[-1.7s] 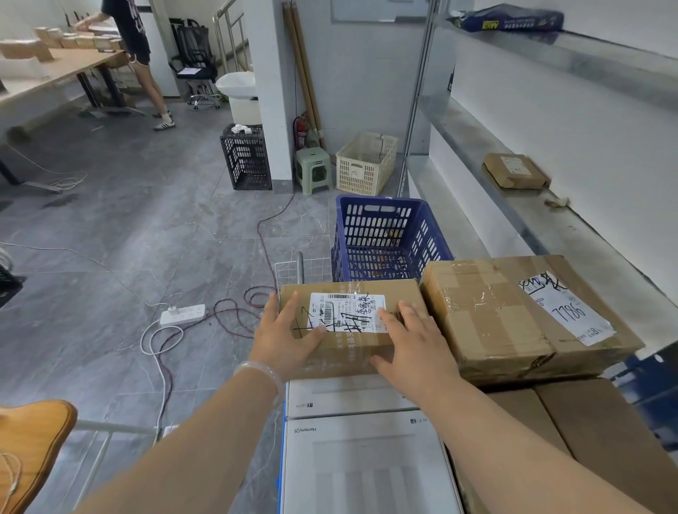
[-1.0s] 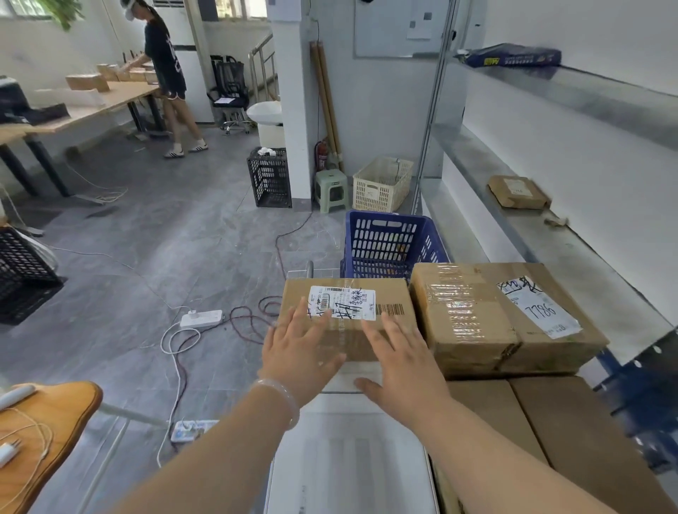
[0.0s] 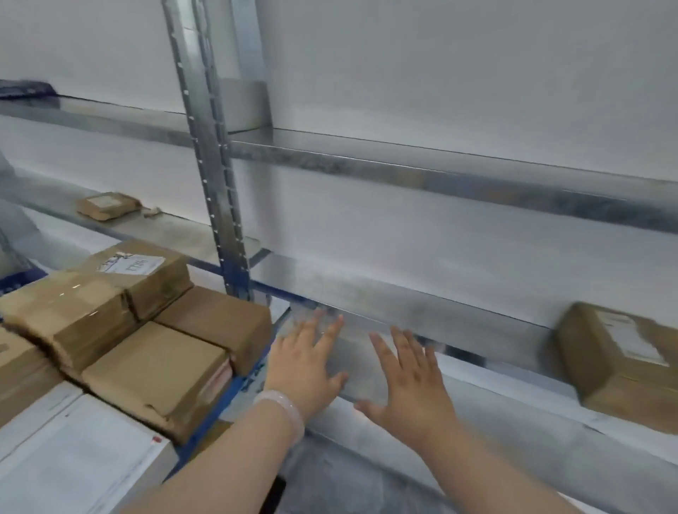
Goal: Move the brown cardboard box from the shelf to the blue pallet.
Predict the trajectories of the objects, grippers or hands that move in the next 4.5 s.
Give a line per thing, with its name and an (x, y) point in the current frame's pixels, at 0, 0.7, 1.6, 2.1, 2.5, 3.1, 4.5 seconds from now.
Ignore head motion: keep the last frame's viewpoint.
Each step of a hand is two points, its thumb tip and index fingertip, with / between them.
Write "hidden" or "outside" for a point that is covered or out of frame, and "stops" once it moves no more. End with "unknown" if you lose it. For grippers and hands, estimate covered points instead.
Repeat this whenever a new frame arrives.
brown cardboard box with white shipping label: (625, 358) (625, 358) (583, 349) (554, 344) (476, 348) (299, 423) outside
left hand: (352, 365)/(340, 307) (647, 377)/(627, 331) (579, 338)/(575, 321) (557, 341)/(541, 316) (486, 354)/(454, 318) (305, 447)/(250, 407) outside
right hand: (354, 399)/(375, 327) outside (597, 344)/(614, 329) (574, 337)/(587, 317) (494, 345)/(494, 310) (312, 428)/(302, 357) outside

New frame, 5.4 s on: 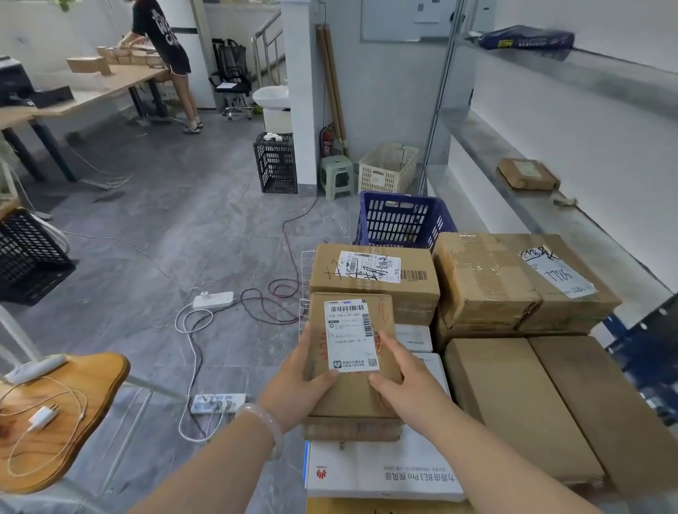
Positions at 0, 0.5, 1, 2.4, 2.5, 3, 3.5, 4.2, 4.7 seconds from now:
brown cardboard box with white shipping label: (353, 362) (371, 364) (375, 364) (364, 362) (363, 362) stops
left hand: (342, 363)/(314, 315) (315, 320)/(313, 327) (325, 318)/(348, 343) (339, 345)/(331, 314) (337, 344)/(331, 312) (330, 332)/(328, 306) (333, 332)/(325, 303) (348, 339)/(318, 295) (347, 337)/(326, 292)
right hand: (369, 372)/(379, 326) (394, 376)/(398, 329) (400, 377)/(404, 330) (404, 362)/(401, 336) (405, 362)/(401, 337) (392, 314)/(393, 296) (379, 333)/(395, 297) (370, 345)/(387, 298) (371, 344)/(387, 298)

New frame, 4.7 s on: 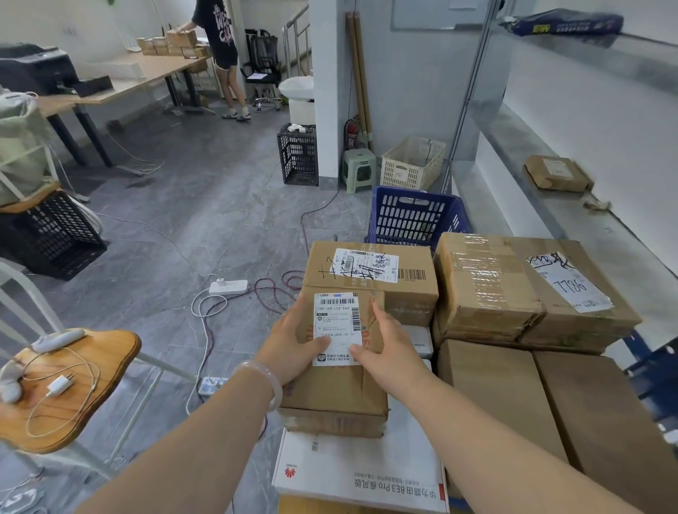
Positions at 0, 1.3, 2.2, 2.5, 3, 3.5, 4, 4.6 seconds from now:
brown cardboard box with white shipping label: (337, 358) (354, 369) stops

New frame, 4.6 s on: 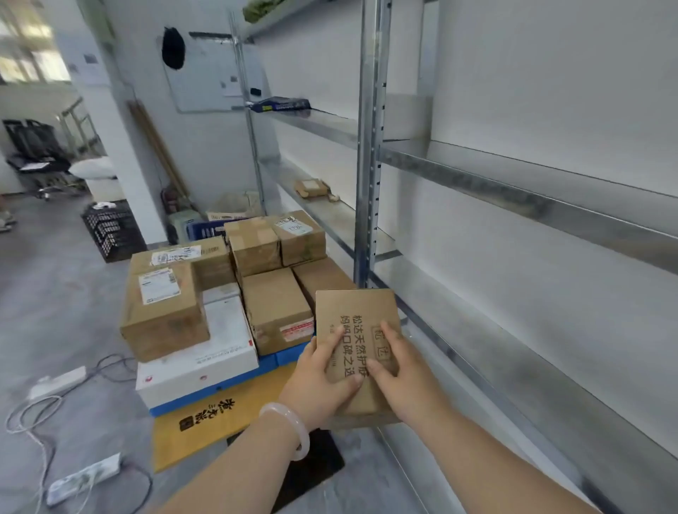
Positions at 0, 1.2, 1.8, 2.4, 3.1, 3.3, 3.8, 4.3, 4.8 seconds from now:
brown cardboard box with printed Chinese text: (359, 355) (274, 275) (268, 275) (271, 283) (269, 281) (270, 280) (270, 273) (288, 259) (323, 259)
left hand: (361, 374)/(343, 321) (274, 264)/(244, 249) (263, 263)/(229, 250) (238, 264)/(256, 280) (237, 264)/(254, 279) (237, 261)/(252, 278) (258, 264)/(233, 255) (288, 260)/(263, 240) (328, 254)/(302, 241)
right hand: (367, 357)/(382, 315) (278, 260)/(280, 242) (271, 255)/(276, 240) (293, 255)/(298, 277) (288, 251)/(290, 278) (287, 251)/(290, 278) (283, 252)/(285, 239) (296, 248)/(296, 230) (330, 247)/(330, 231)

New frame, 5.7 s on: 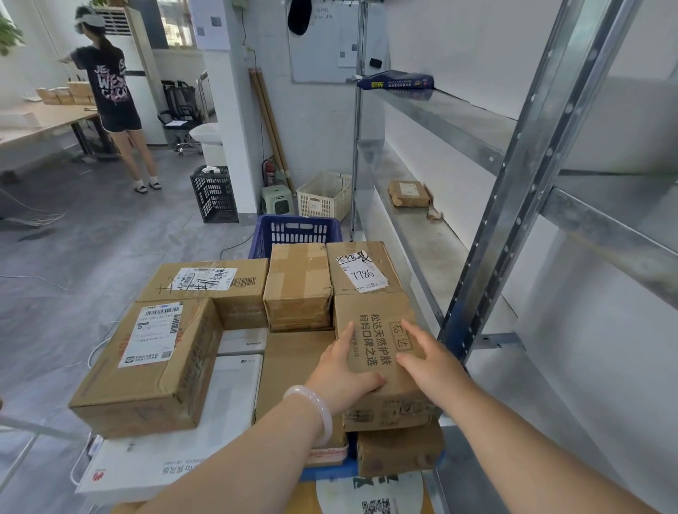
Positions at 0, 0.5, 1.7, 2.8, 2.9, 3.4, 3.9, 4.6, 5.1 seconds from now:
brown cardboard box with white shipping label: (148, 364) (148, 364) (148, 364) (164, 363) (163, 360) (179, 287) (365, 268) (419, 345) (401, 361)
brown cardboard box with printed Chinese text: (381, 357) (326, 365) (298, 357) stops
left hand: (389, 379)/(351, 321) (328, 387)/(297, 327) (244, 350)/(214, 305) (139, 359)/(127, 329) (138, 360)/(125, 328) (151, 299)/(122, 252) (353, 274)/(322, 224) (418, 360)/(391, 311) (378, 375)/(366, 336)
right hand: (396, 347)/(402, 314) (342, 355)/(349, 318) (252, 332)/(272, 285) (151, 363)/(182, 319) (149, 361)/(181, 317) (158, 297)/(190, 239) (364, 270)/(392, 218) (437, 331)/(443, 295) (420, 345)/(421, 315)

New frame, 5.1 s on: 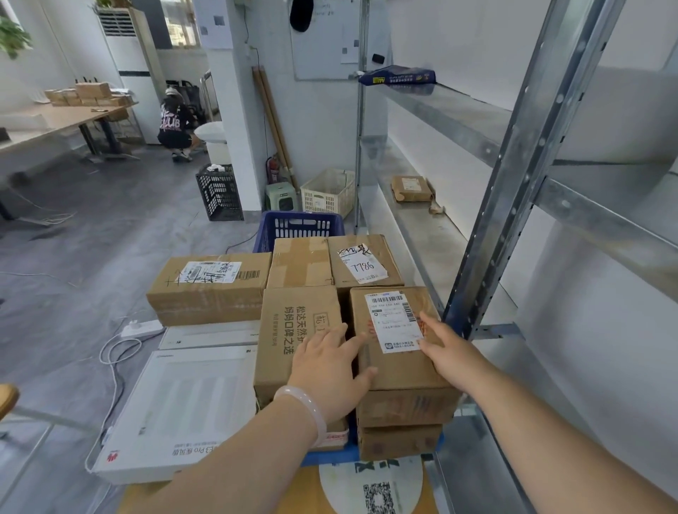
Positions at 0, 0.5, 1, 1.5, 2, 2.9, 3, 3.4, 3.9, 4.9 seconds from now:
left hand: (375, 361)/(365, 325) (370, 360)/(363, 329) (360, 339)/(350, 291) (462, 396)/(479, 326) outside unknown
right hand: (417, 333)/(419, 305) (406, 331)/(407, 301) (375, 345)/(393, 288) (437, 436)/(495, 372) outside unknown

